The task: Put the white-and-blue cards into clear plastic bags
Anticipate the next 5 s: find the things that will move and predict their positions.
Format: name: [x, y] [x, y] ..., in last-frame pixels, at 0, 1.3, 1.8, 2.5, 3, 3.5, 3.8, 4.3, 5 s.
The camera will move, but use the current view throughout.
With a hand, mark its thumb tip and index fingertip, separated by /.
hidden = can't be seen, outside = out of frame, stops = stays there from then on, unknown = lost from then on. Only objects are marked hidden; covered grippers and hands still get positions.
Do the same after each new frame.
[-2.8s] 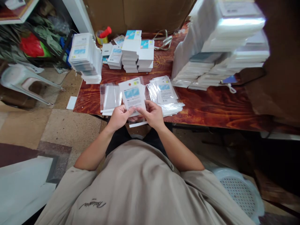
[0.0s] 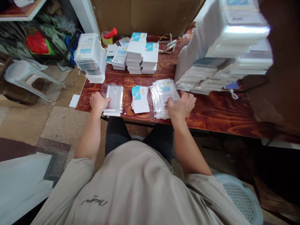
white-and-blue card: [141, 99] [141, 108] [138, 101] [158, 91] [168, 92] stops
clear plastic bag: [113, 99] [113, 91] [116, 82] [158, 93] [169, 94] stops
white-and-blue card: hidden [142, 91] [142, 91] [142, 91] [140, 99] [142, 100] [147, 99] [143, 103] [139, 105]
clear plastic bag: hidden hidden hidden [113, 98] [112, 99] [105, 90] [110, 89] [118, 89] [124, 86]
left hand: [110, 99]/[102, 95] [114, 86]/[114, 89] [126, 89]/[124, 92] [133, 100]/[129, 101] [110, 98]/[104, 97] [103, 90]/[104, 92] [110, 90]/[107, 89] [126, 91]/[123, 94] [140, 102]/[137, 98]
right hand: [169, 98]/[177, 92] [154, 105]/[152, 110] [149, 107]/[147, 113] [160, 98]/[161, 97] [140, 113]/[141, 104] [141, 115]/[142, 114] [153, 103]/[149, 104] [152, 106]/[148, 108] [145, 111]/[151, 97]

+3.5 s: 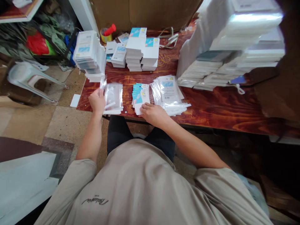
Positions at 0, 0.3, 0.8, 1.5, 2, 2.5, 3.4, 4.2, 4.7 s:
white-and-blue card: [142, 98] [147, 97] [144, 101] [139, 103] [132, 93] [164, 83] [167, 88] stops
clear plastic bag: [104, 89] [110, 88] [117, 88] [123, 84] [132, 93] [164, 86] [167, 90] stops
white-and-blue card: hidden hidden hidden hidden hidden [142, 99] [146, 95] [133, 100] [126, 101]
clear plastic bag: hidden hidden hidden hidden [113, 98] [113, 98] [105, 83] [110, 87] [119, 93]
left hand: [103, 89]/[104, 91] [110, 89]/[107, 88] [126, 90]/[122, 93] [140, 100]/[137, 96] [143, 106]/[140, 100] [132, 99]/[129, 99] [109, 86]/[108, 91] [120, 92]/[117, 95] [126, 97]/[126, 96]
right hand: [142, 113]/[142, 112] [153, 101]/[149, 103] [152, 104]/[148, 106] [145, 110]/[152, 95] [145, 105]/[148, 110] [167, 93]/[170, 89] [153, 101]/[150, 104] [143, 103]/[139, 108] [130, 107]/[130, 101]

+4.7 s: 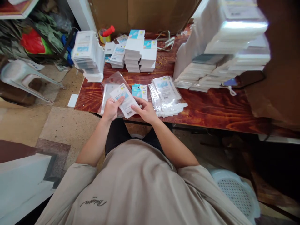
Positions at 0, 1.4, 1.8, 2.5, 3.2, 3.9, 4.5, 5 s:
white-and-blue card: [125, 100] [165, 89] [166, 89] [166, 89] [166, 89] [166, 89] hidden hidden
clear plastic bag: [119, 92] [165, 91] [166, 91] [166, 91] [166, 91] [166, 91] hidden hidden
white-and-blue card: [140, 91] [140, 91] [140, 91] [141, 99] [145, 104] [129, 100] [150, 91] [166, 88]
clear plastic bag: hidden [111, 95] [124, 100] [112, 92] [116, 90] [125, 95] [150, 92] [166, 90]
white-and-blue card: hidden hidden hidden hidden [140, 91] [140, 91] [140, 91] [140, 98]
left hand: [126, 97]/[125, 95] [116, 107]/[125, 104] [115, 106]/[117, 100] [116, 89]/[114, 92] [122, 89]/[120, 92] [131, 95]/[128, 95] [129, 98]/[124, 97] [107, 99]/[103, 99]
right hand: [130, 106]/[129, 100] [161, 93]/[164, 94] [131, 102]/[130, 102] [140, 115]/[141, 115] [155, 101]/[154, 104] [139, 107]/[144, 112] [158, 96]/[160, 96] [144, 111]/[144, 105]

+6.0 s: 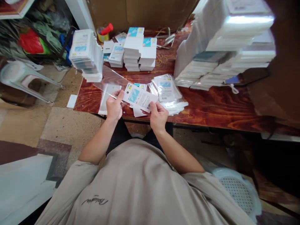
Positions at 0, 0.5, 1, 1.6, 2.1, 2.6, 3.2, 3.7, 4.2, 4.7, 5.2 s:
white-and-blue card: [140, 98] [131, 91] [168, 89] [168, 88] [168, 88] [168, 88] [168, 88] hidden hidden hidden hidden
clear plastic bag: [112, 83] [130, 91] [168, 91] [169, 90] [169, 90] [169, 90] [169, 90] hidden hidden hidden hidden
white-and-blue card: [140, 103] [140, 103] [140, 103] [139, 98] [142, 100] [143, 98] [133, 96] [166, 89] stops
clear plastic bag: hidden [110, 100] [111, 97] [101, 81] [114, 82] [117, 81] [133, 97] [166, 91] [169, 89] stops
clear plastic bag: hidden hidden hidden hidden hidden hidden [111, 99] [111, 98] [111, 94] [111, 89] [107, 83]
left hand: [124, 89]/[121, 91] [138, 103]/[136, 102] [112, 100]/[103, 96] [109, 91]/[107, 90] [125, 89]/[122, 91] [127, 91]/[126, 97] [140, 107]/[139, 109] [111, 101]/[103, 98] unknown
right hand: [150, 102]/[147, 105] [135, 109]/[142, 103] [171, 92]/[180, 90] [144, 109]/[142, 110] [152, 102]/[150, 109] [154, 103]/[148, 108] [137, 109]/[141, 103] [169, 94]/[176, 91] [142, 112]/[140, 112] [154, 101]/[151, 105] [152, 99]/[150, 103]

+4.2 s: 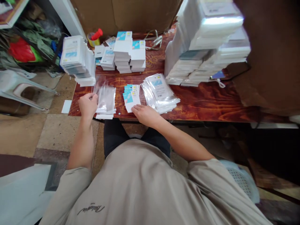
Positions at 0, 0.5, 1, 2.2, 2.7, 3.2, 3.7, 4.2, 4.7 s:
white-and-blue card: [132, 100] [137, 101] [135, 100] [138, 97] [124, 96] [130, 95] [159, 86] stops
clear plastic bag: [105, 97] [104, 93] [99, 87] [107, 88] [107, 86] [129, 96] [159, 88] stops
clear plastic bag: hidden hidden hidden hidden hidden [103, 100] [107, 99] [101, 85] [102, 84]
right hand: [136, 112]/[134, 112] [145, 101]/[143, 105] [143, 99]/[142, 103] [151, 99]/[148, 104] [140, 103]/[137, 106] [141, 102]/[145, 104] [164, 94]/[171, 92] [134, 111]/[134, 112] [140, 101]/[143, 106]

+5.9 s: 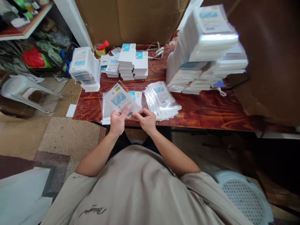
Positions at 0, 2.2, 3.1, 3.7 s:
white-and-blue card: [123, 102] [156, 97] hidden hidden
clear plastic bag: [121, 102] [157, 98] hidden hidden
white-and-blue card: [136, 97] [135, 106] [148, 90] [161, 93]
clear plastic bag: hidden [111, 95] [148, 92] [161, 95]
clear plastic bag: hidden hidden [110, 101] [104, 99]
left hand: [129, 106]/[128, 103] [118, 100]/[118, 102] [120, 104]/[116, 104] [100, 100]/[100, 100]
right hand: [132, 112]/[137, 116] [143, 110]/[142, 116] [153, 100]/[156, 97] [135, 114]/[136, 113]

